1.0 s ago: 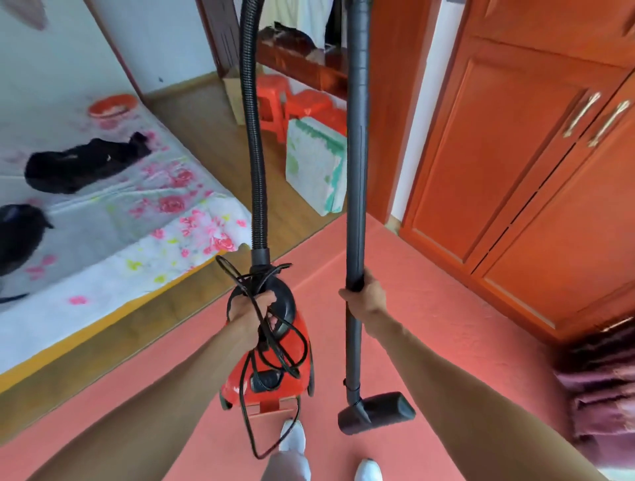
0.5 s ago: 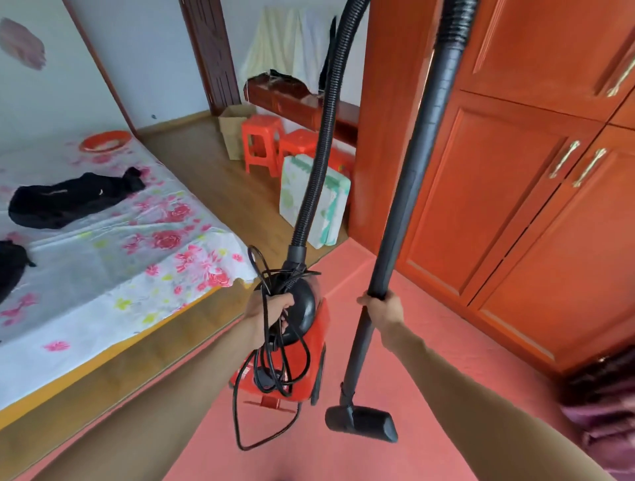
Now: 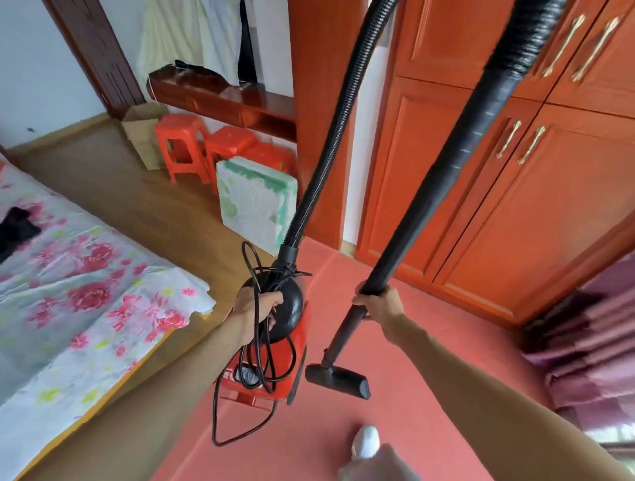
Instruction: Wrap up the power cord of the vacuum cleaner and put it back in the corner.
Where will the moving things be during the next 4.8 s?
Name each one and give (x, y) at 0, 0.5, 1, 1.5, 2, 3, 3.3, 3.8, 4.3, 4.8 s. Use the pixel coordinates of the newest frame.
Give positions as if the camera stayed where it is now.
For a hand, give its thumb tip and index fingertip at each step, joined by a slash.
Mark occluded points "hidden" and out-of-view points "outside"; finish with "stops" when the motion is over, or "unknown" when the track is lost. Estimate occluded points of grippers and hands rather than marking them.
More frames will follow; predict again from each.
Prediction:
red and black vacuum cleaner body: (268, 342) (283, 272) (280, 248) (298, 259) (310, 272) (309, 268) stops
black vacuum wand with floor nozzle: (402, 243) (366, 205) (351, 176) (359, 195) (339, 197) (326, 216) (325, 221) (324, 215) (321, 218) (348, 199)
left hand: (281, 301)/(275, 307) (294, 228)/(292, 228) (295, 206)/(291, 213) (309, 229)/(308, 229) (320, 251)/(317, 253) (312, 248)/(306, 246) (308, 243)/(307, 240) (317, 217)/(323, 214) (313, 216)/(316, 217) (323, 208)/(328, 206)
right hand: (354, 302)/(356, 293) (346, 227)/(348, 222) (339, 193)/(344, 191) (350, 205)/(356, 203) (337, 198)/(341, 196) (320, 221)/(328, 220) (319, 227)/(328, 224) (319, 220)/(327, 223) (316, 222)/(328, 219) (345, 203)/(350, 206)

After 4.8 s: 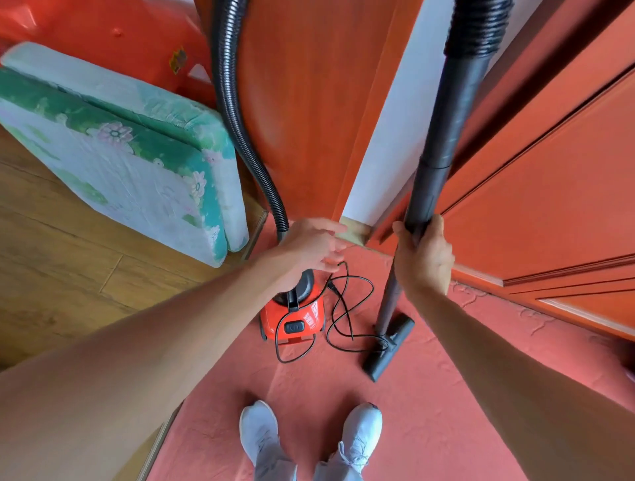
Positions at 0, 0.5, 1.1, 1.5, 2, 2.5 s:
black vacuum wand with floor nozzle: (419, 218) (415, 203) (399, 239) (394, 260) (399, 363) outside
left hand: (334, 247)/(346, 232) (383, 233)/(392, 205) (389, 255)/(389, 238) (358, 275)/(367, 264) (316, 335)/(324, 338) outside
right hand: (400, 224)/(416, 228) (399, 205)/(414, 206) (385, 247)/(413, 230) (372, 266)/(411, 242) (331, 338)/(384, 281) outside/(467, 400)

